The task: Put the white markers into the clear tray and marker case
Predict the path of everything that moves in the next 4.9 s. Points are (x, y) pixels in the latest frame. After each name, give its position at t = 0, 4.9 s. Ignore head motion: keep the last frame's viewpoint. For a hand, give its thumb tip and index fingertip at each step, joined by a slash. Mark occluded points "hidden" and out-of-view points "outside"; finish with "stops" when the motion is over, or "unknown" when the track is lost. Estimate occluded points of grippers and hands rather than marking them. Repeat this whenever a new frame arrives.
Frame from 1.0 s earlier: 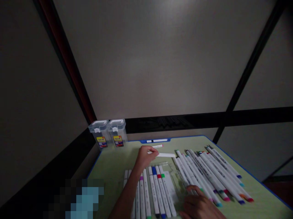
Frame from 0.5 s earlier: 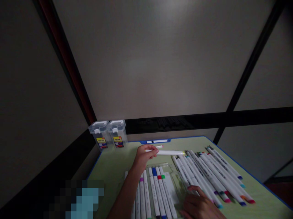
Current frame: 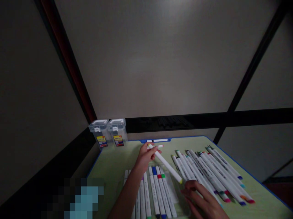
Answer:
white marker with yellow ends: (165, 163) (170, 184)
left hand: (160, 146)/(154, 145) (169, 170)/(165, 161)

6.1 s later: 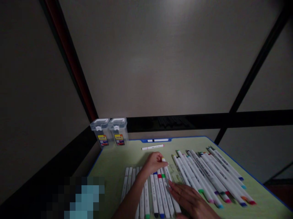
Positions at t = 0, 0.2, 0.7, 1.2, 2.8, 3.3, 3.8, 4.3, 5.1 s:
white marker with yellow ends: (170, 184) (171, 184) (170, 183) (171, 185) (171, 181) (175, 179) (181, 177) (182, 174) (180, 171)
left hand: (170, 166)/(164, 161) (171, 166)/(164, 161) (170, 166)/(164, 161) (169, 166)/(163, 162) (167, 161)/(163, 162) (166, 159)/(164, 161) (166, 160)/(164, 160) stops
right hand: (177, 216)/(166, 191) (177, 216)/(166, 192) (177, 213)/(167, 194) (178, 218)/(166, 194) (176, 215)/(166, 195) (177, 209)/(170, 188) (184, 199)/(175, 182) (189, 195)/(179, 183) (189, 193)/(181, 184)

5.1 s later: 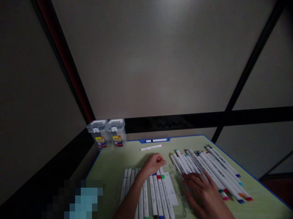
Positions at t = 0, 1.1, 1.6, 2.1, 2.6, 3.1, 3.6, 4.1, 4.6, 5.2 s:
white marker with pink ends: (152, 148) (152, 148) (152, 148) (154, 152) (154, 154) (154, 154) (154, 153) (153, 153) stops
left hand: (165, 162)/(164, 163) (155, 157)/(156, 152) (157, 158)/(153, 148) (155, 157)/(154, 153) (149, 156)/(152, 156) (149, 157)/(152, 156) (149, 158)/(152, 154) (147, 159)/(152, 154) (146, 159)/(151, 153) (148, 156)/(151, 148)

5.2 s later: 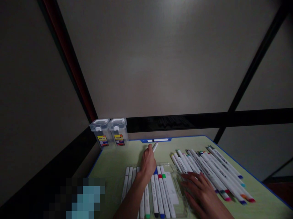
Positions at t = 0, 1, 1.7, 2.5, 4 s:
white marker with pink ends: (153, 150) (160, 152) (160, 154) (159, 155) (161, 166)
left hand: (150, 155)/(152, 147) (163, 156)/(154, 140) (164, 160)/(152, 141) (166, 159)/(154, 142) (173, 167)/(171, 160)
right hand: (188, 192)/(179, 185) (187, 193)/(179, 185) (188, 193)/(179, 184) (187, 192)/(179, 185) (188, 193)/(180, 178)

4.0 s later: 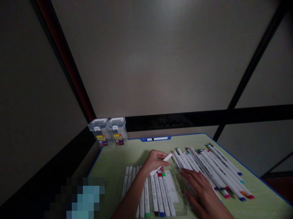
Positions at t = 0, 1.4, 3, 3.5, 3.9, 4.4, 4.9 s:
white marker with pink ends: (161, 165) (168, 184) (171, 177) (172, 184) stops
left hand: (173, 166)/(171, 158) (178, 202)/(184, 189) (173, 165)/(164, 159) (170, 172)/(164, 163) (171, 170)/(167, 164) (170, 171)/(168, 164) (170, 173)/(167, 163)
right hand: (188, 191)/(179, 176) (187, 192)/(183, 192) (183, 199)/(181, 203) unknown

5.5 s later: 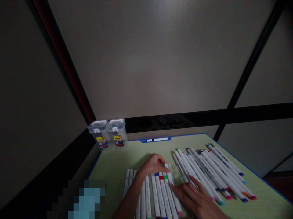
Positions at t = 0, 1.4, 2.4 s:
left hand: (170, 173)/(166, 166) (170, 175)/(165, 167) (169, 166)/(165, 167)

